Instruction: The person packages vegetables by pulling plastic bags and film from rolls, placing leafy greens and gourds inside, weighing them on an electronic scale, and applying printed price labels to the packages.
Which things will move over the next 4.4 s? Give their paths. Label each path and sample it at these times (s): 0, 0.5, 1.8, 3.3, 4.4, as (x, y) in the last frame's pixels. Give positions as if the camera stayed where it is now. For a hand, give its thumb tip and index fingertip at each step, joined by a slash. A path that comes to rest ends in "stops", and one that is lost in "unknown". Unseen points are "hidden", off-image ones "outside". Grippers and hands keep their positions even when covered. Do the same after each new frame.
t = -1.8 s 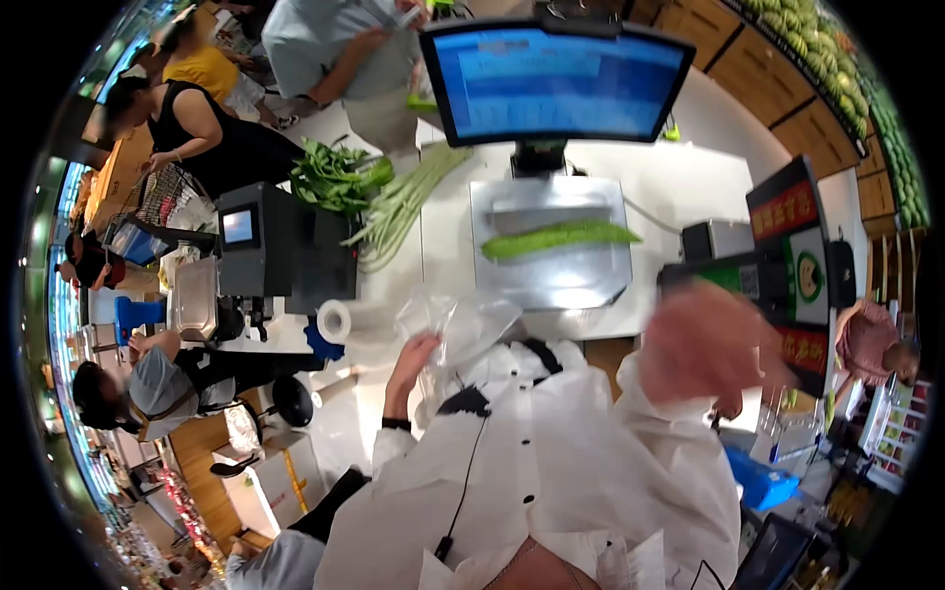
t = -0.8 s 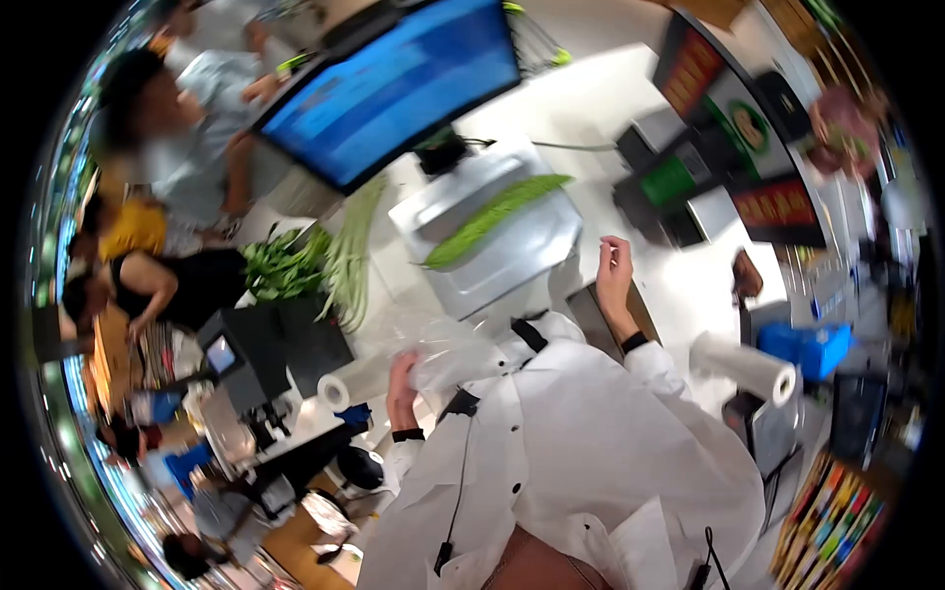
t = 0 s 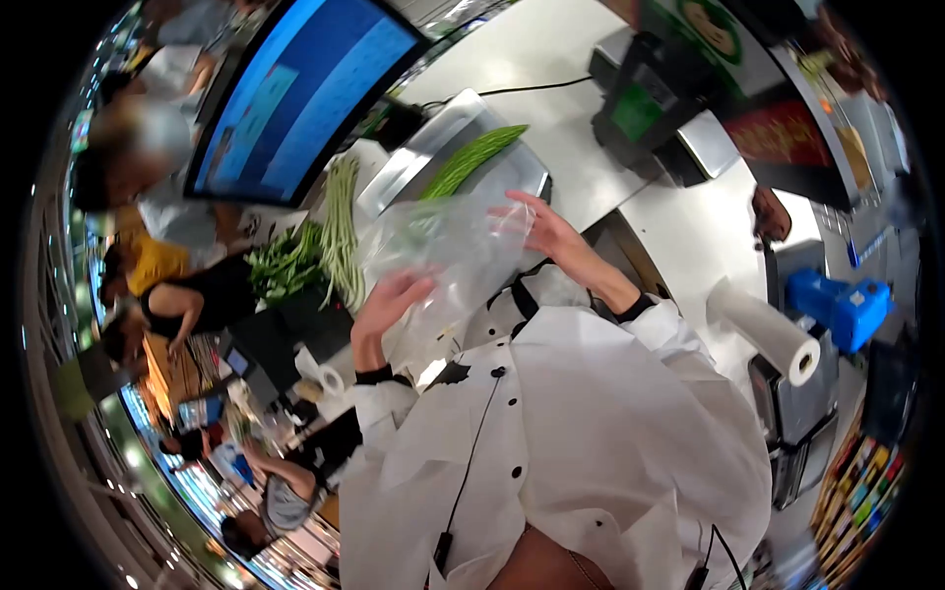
long green gourd: (459, 170) (459, 170) (459, 170) (461, 205) (462, 200)
clear plastic film sheet: (447, 263) (428, 206) (472, 226) (478, 240) (475, 226)
left hand: (430, 287)/(435, 275) (397, 266)/(375, 231) (478, 258)/(462, 236) (443, 246)/(420, 230) (439, 233)/(423, 218)
right hand: (524, 230)/(509, 195) (474, 169)/(469, 165) (511, 173)/(522, 170) (481, 193)/(458, 173) (487, 191)/(466, 177)

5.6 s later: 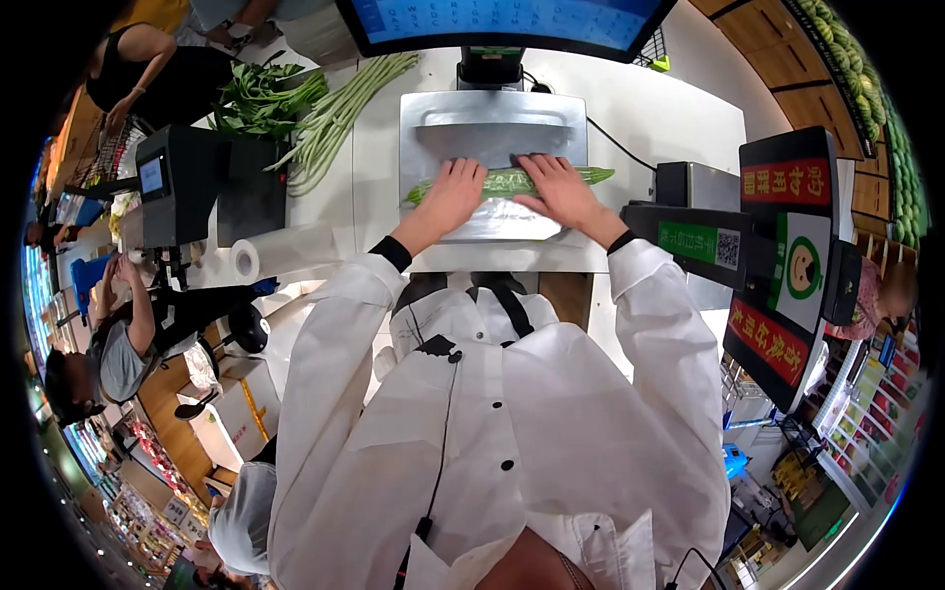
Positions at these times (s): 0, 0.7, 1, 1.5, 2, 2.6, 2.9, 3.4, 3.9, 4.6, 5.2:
long green gourd: (505, 181) (513, 211) (513, 201) (512, 208) (517, 210) (514, 207) (512, 222) (484, 265) (470, 265) (452, 254) (495, 260)
clear plastic film sheet: (505, 209) (513, 216) (514, 207) (512, 209) (517, 210) (514, 207) (511, 222) (484, 265) (472, 265) (453, 254) (496, 261)
printed price label: hidden hidden hidden hidden hidden hidden hidden hidden hidden (576, 233) (505, 256)
left hand: (481, 201)/(478, 171) (498, 231)/(499, 198) (493, 216)/(502, 188) (501, 224)/(500, 192) (507, 227)/(504, 195) (499, 225)/(499, 196) (494, 241)/(502, 214) (462, 279)/(477, 238) (450, 251)/(432, 263) (433, 246)/(419, 277) (480, 247)/(462, 249)
right hand: (520, 196)/(525, 164) (536, 221)/(533, 188) (539, 219)/(538, 188) (529, 228)/(527, 193) (529, 223)/(529, 188) (531, 216)/(529, 187) (528, 222)/(519, 202) (505, 284)/(507, 260) (578, 262)/(598, 247) (573, 239)/(582, 232) (512, 259)/(523, 253)

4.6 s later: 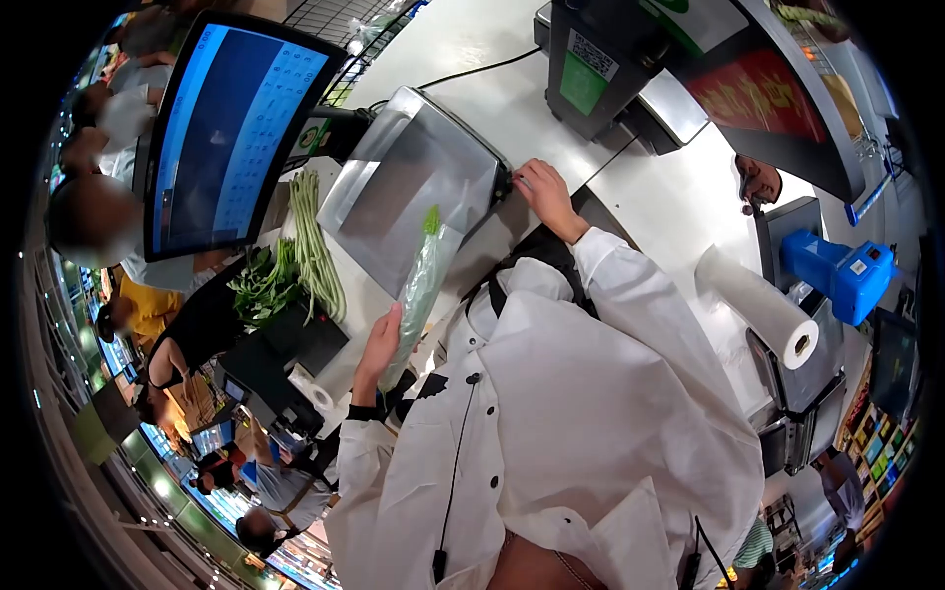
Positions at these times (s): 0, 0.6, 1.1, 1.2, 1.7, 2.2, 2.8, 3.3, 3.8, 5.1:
long green gourd: (418, 295) (420, 288) (415, 298) (412, 295) (413, 300) (459, 120) (470, 44) (359, 138) (359, 138) hidden
clear plastic film sheet: (418, 295) (420, 288) (415, 298) (412, 295) (413, 300) (452, 114) (467, 42) (359, 138) (359, 138) hidden
roll of clear plastic film: (334, 383) (334, 383) (334, 383) (334, 383) (334, 383) (334, 383) (334, 383) (353, 373) (309, 381) (340, 380)
printed price label: (514, 177) (421, 280) (425, 278) (423, 273) (435, 290) (477, 133) hidden hidden hidden hidden
left hand: (396, 304)/(414, 328) (411, 284)/(414, 290) (438, 300)/(417, 292) (436, 300)/(413, 290) (440, 309)/(406, 293) (426, 223)/(394, 193) (358, 319)/(353, 319) (377, 363)/(359, 361) (323, 360)/(315, 351) (334, 360)/(351, 337)
right hand: (517, 183)/(517, 171) (428, 278)/(433, 265) (431, 290)/(432, 270) (429, 283)/(426, 265) (446, 306)/(422, 275) (464, 162)/(468, 145) (477, 67)/(486, 42) (390, 215)/(376, 201) (344, 369)/(332, 339) (352, 311)/(346, 307)

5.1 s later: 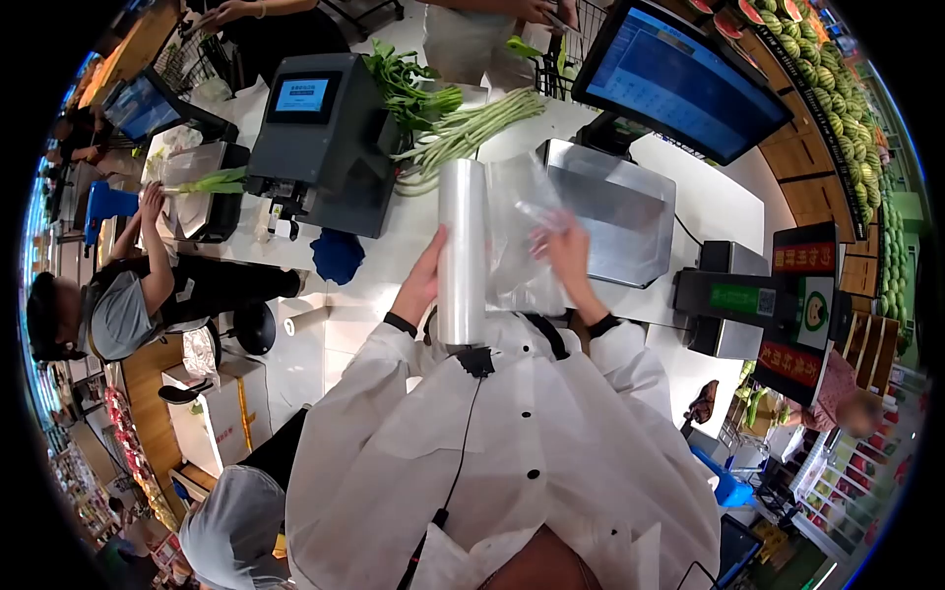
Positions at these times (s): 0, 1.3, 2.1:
roll of clear plastic film: (462, 252) (418, 243) (387, 213)
clear plastic film sheet: (524, 236) (556, 231) (699, 309)
left hand: (444, 225)/(476, 231) (408, 240)/(442, 227) (422, 238)/(401, 211)
right hand: (548, 229)/(540, 219) (664, 234)/(655, 232) (726, 321)/(712, 321)

